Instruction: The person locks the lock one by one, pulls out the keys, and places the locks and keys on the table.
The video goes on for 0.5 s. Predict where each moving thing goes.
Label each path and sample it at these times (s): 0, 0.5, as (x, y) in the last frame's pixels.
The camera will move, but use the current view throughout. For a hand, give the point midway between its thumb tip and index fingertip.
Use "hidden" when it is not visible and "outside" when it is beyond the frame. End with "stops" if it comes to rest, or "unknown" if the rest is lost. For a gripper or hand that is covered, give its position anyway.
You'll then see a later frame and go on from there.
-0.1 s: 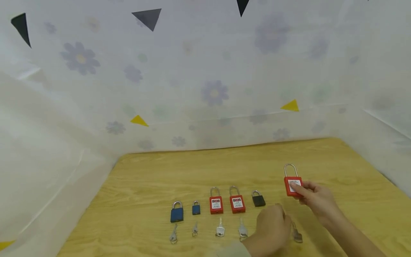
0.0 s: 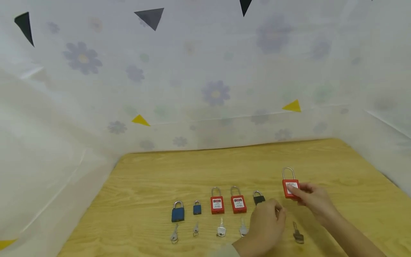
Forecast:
red padlock with long shackle: (291, 188) (282, 196)
left hand: (287, 212) (255, 210)

